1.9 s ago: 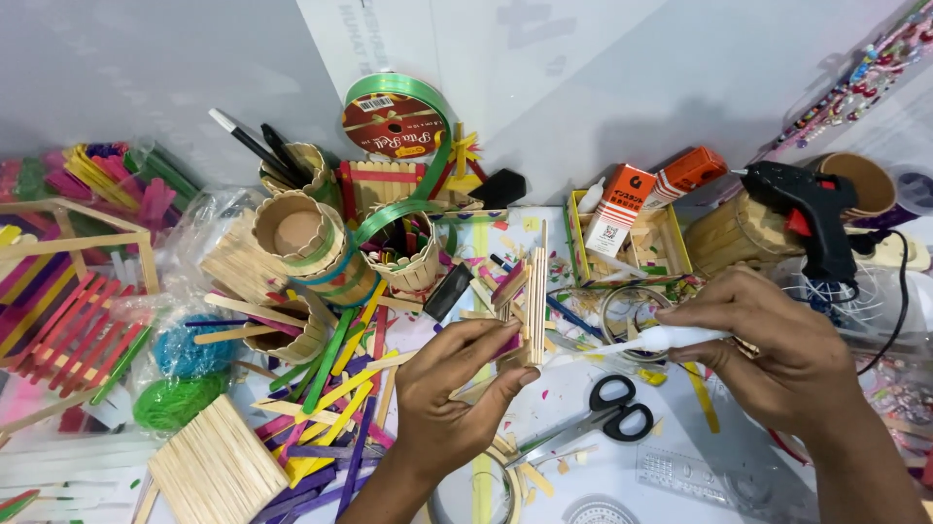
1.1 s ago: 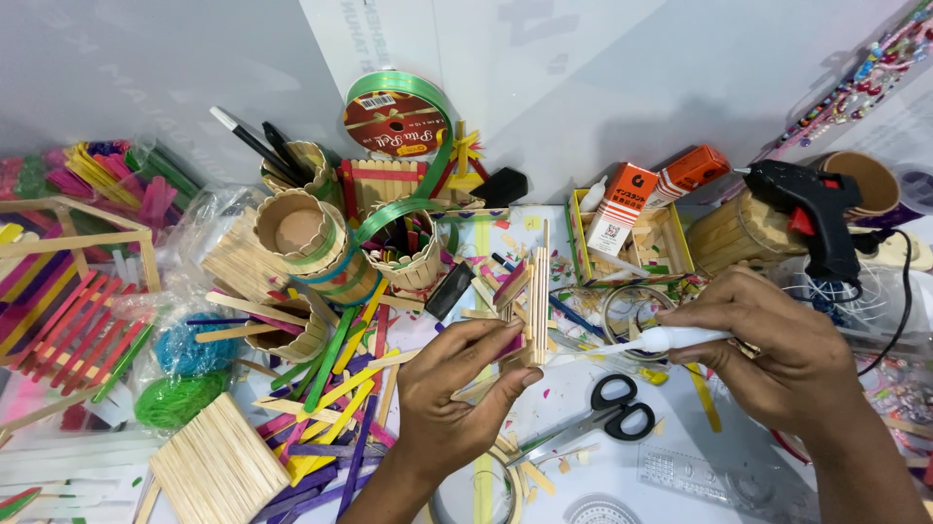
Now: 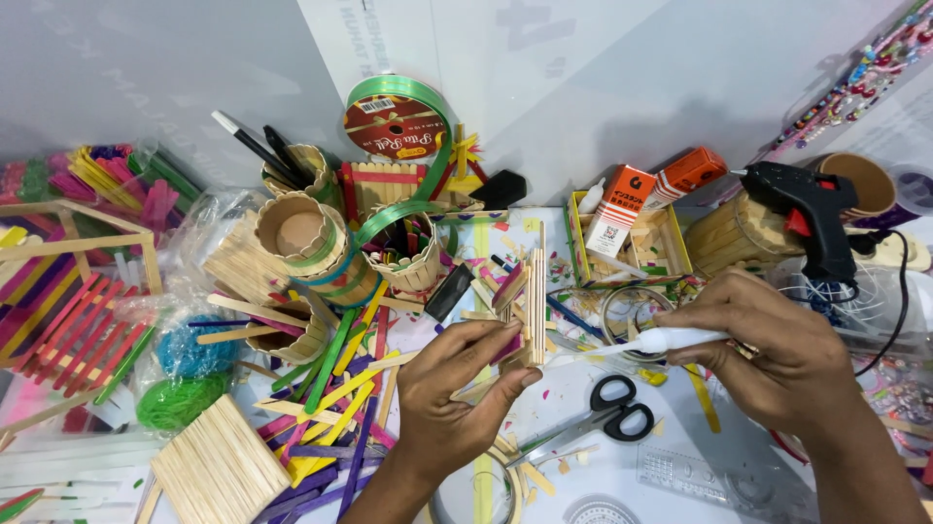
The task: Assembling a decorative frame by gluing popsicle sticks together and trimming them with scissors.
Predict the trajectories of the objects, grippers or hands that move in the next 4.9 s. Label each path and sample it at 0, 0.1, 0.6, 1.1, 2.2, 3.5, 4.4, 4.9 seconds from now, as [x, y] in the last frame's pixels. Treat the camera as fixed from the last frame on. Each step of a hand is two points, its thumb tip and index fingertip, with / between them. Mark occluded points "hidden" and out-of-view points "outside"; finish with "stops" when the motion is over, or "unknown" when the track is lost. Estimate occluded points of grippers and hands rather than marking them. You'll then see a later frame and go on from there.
small white glue bottle: [671, 339] [671, 339] [670, 341] [627, 332] [619, 361] [617, 363] [611, 359] [607, 354]
left hand: [537, 370]/[515, 326] [537, 371]/[515, 326] [536, 370]/[513, 326] [543, 375]/[521, 325] [545, 376]/[542, 342] [547, 377]/[547, 343] [543, 366]/[539, 340] [543, 364]/[541, 337]
right hand: [671, 351]/[659, 312] [671, 349]/[659, 310] [670, 353]/[654, 315] [605, 348]/[590, 343] [592, 378]/[587, 346] [591, 380]/[587, 344] [578, 366]/[590, 349] [580, 356]/[582, 370]

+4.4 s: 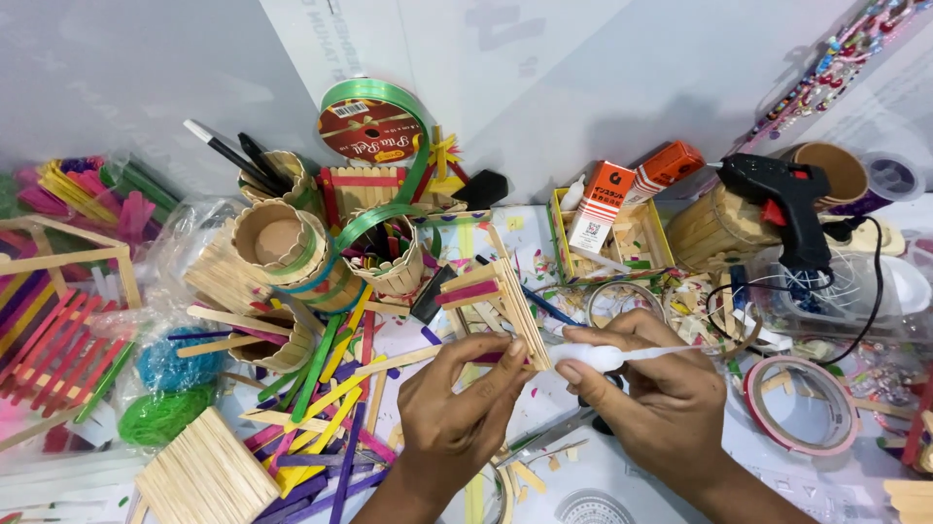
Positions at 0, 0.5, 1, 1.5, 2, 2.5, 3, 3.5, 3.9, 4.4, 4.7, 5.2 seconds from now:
popsicle stick frame with magenta stripes: [499, 310] [494, 310] [496, 310] [510, 312] [532, 315] [517, 319] [526, 300] [481, 297] [427, 274] stops
small white glue bottle: [595, 357] [590, 351] [590, 350] [613, 331] [621, 310] [612, 326] [633, 312] [589, 328] [648, 296] [640, 298] stops
left hand: [527, 367]/[521, 341] [528, 364]/[523, 338] [528, 366]/[524, 337] [527, 367]/[521, 338] [524, 380]/[553, 370] [529, 387]/[555, 365] [477, 346]/[469, 366] [466, 333]/[464, 335] [414, 315]/[414, 287] stops
right hand: [563, 365]/[574, 347] [564, 354]/[567, 369] [561, 354]/[566, 372] [593, 340]/[583, 323] [597, 327]/[583, 323] [582, 337]/[588, 354] [605, 320]/[594, 311] [570, 343]/[559, 333] [641, 311]/[642, 281] [637, 315]/[636, 279] stops

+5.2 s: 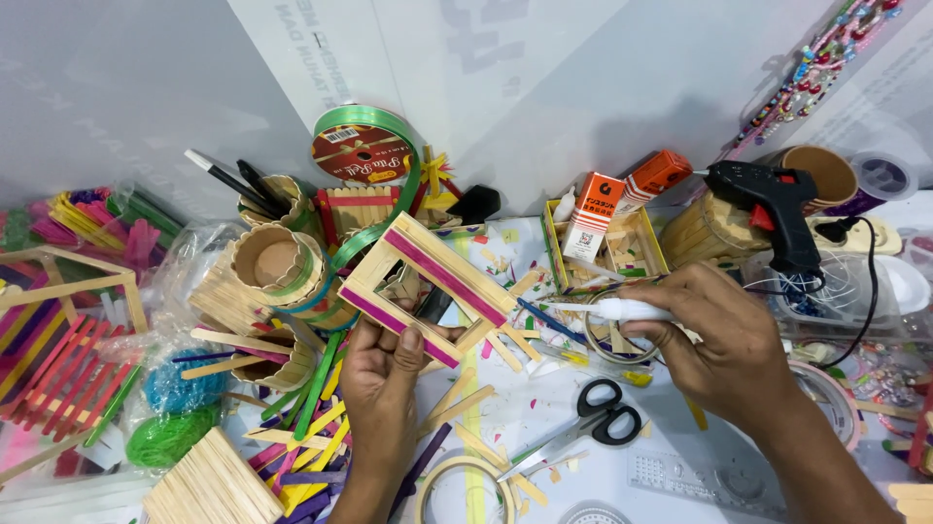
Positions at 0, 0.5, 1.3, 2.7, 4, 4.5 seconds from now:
popsicle stick frame with magenta stripes: [427, 291] [423, 289] [449, 298] [483, 334] [482, 348] [465, 358]
small white glue bottle: [624, 309] [630, 305] [594, 267] [583, 276] stops
left hand: [413, 329]/[413, 301] [409, 329]/[409, 301] [426, 333]/[429, 295] [471, 359]/[472, 325] [490, 374]/[475, 309] [480, 363]/[471, 300]
right hand: [626, 324]/[625, 293] [628, 321]/[628, 291] [583, 280]/[598, 274] [568, 364]/[575, 353] [551, 395]/[563, 374] [539, 420]/[549, 403]

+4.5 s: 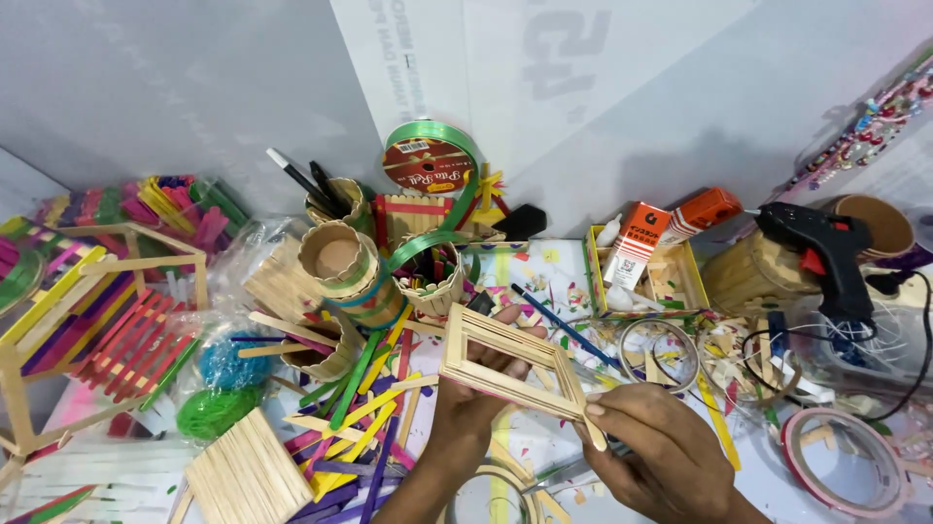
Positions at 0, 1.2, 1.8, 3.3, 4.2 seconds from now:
popsicle stick frame with magenta stripes: [510, 364] [448, 281] [436, 278] [492, 300] [483, 299]
black-handled scissors: [571, 472] [606, 452] [635, 428] [612, 387] [603, 372]
left hand: [525, 371]/[517, 310] [476, 338]/[468, 325] [465, 339]/[458, 320] [518, 368]/[507, 343] [513, 365]/[504, 342]
right hand: [581, 432]/[594, 415] [669, 448]/[619, 448] [662, 464]/[641, 452] [607, 424]/[570, 368] [603, 412]/[582, 350]

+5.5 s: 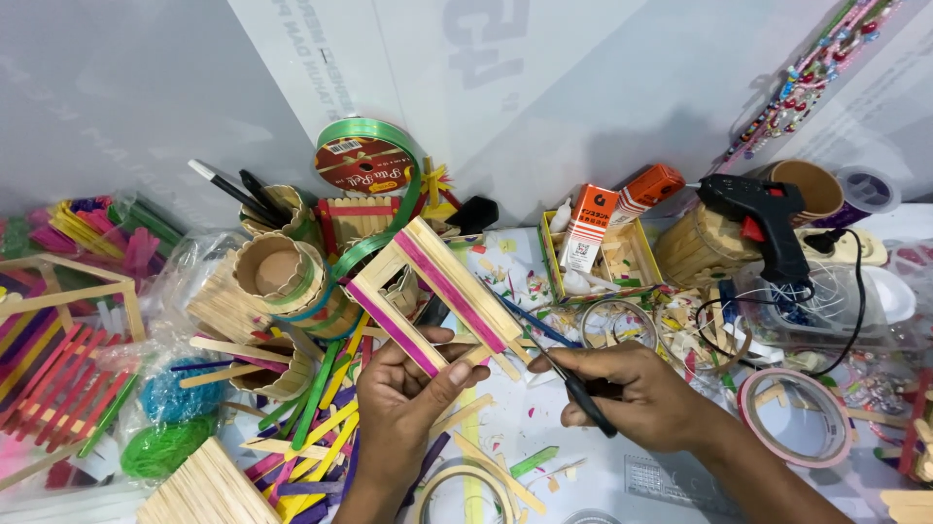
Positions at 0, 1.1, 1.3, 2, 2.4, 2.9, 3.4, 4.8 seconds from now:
popsicle stick frame with magenta stripes: [433, 298] [463, 315] [520, 353] [543, 362] [532, 330] [521, 335] [505, 338] [410, 293]
black-handled scissors: [563, 376] [554, 460] stops
left hand: [466, 366]/[455, 341] [496, 372]/[470, 330] [511, 389]/[496, 375] [503, 399]/[485, 370] [489, 371]/[454, 317] [470, 359]/[478, 340] [464, 349]/[446, 307] [362, 345]/[325, 310]
right hand: [562, 416]/[540, 356] [560, 375]/[548, 315] [544, 388]/[547, 371] [570, 345]/[562, 322] [585, 331]/[580, 307] [577, 345]/[573, 324] [565, 344]/[553, 333] [492, 403]/[486, 390]

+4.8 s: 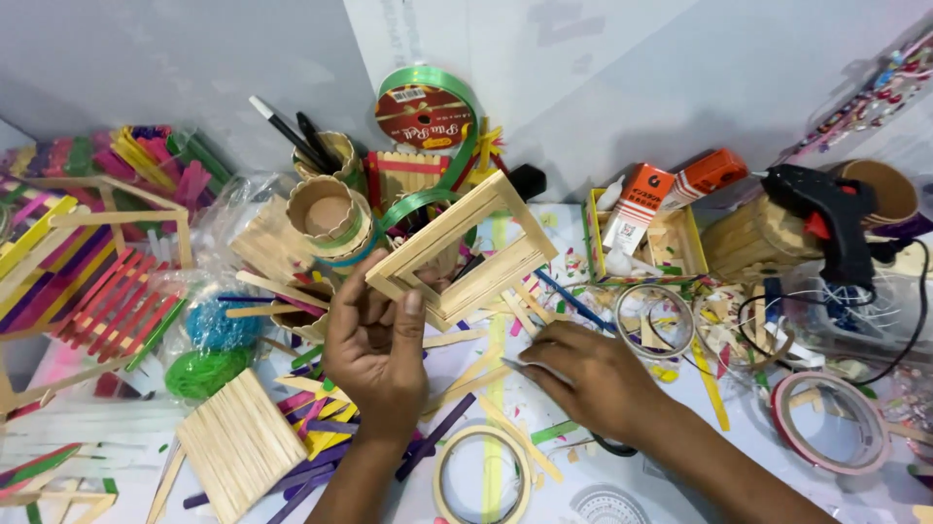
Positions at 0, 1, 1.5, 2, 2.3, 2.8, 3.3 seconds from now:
popsicle stick frame with magenta stripes: [462, 250] [489, 284] [556, 358] [507, 429] [510, 435] [493, 424] [455, 437]
black-handled scissors: [609, 441] [609, 441] [609, 441] [609, 441] [609, 441] [591, 411] [643, 366]
plain wooden popsicle stick: hidden [556, 365] [603, 291] [557, 308] [538, 316] [537, 308] [537, 345]
left hand: [411, 295]/[377, 257] [440, 302]/[423, 261] [506, 321]/[519, 314] [521, 329]/[537, 349] [541, 346]/[543, 335] [526, 344]/[534, 338] [514, 379]/[527, 378]
right hand: [523, 372]/[518, 359] [600, 376]/[589, 378] [637, 336]/[634, 327] [561, 366]/[566, 365] [543, 375]/[549, 375] [606, 435]/[583, 408] [629, 396]/[613, 350]

